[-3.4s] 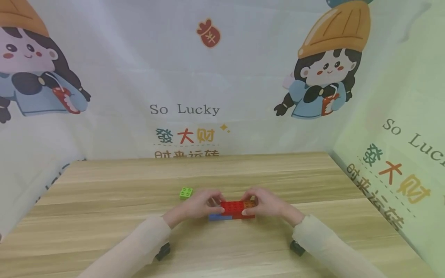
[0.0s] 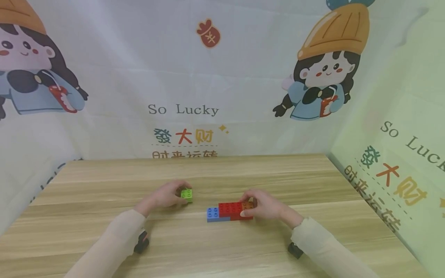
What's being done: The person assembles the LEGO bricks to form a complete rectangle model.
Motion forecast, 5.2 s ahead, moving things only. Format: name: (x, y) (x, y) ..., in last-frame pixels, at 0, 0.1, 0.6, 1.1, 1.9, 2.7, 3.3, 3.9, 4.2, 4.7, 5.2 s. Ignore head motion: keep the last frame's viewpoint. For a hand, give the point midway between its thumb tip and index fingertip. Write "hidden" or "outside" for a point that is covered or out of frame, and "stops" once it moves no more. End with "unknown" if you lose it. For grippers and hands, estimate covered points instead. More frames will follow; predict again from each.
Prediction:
lime green square LEGO brick: (186, 195) (188, 196) (193, 198) (197, 199) (208, 204) (213, 208) stops
left hand: (187, 191) (188, 192) (192, 194) (196, 194) (206, 200) (211, 203) (212, 203) (212, 204) (211, 204) (205, 205) (205, 205)

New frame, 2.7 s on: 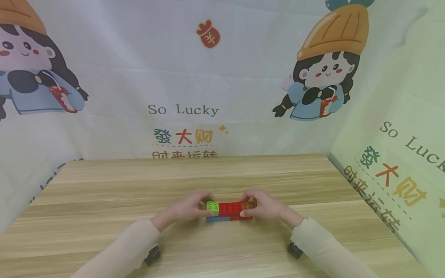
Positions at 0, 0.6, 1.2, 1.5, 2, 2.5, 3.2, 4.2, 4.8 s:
lime green square LEGO brick: (213, 208) (213, 209) (213, 209) (213, 209) (213, 209) (213, 209) (212, 209) (211, 203) (210, 199)
red, blue and orange LEGO assembly: (231, 212) (231, 212) (231, 212) (231, 212) (231, 212) (231, 212) (230, 211) (229, 206) (227, 203)
left hand: (211, 203) (212, 203) (211, 205) (211, 204) (205, 205) (205, 205) (205, 205) (204, 197) (204, 200)

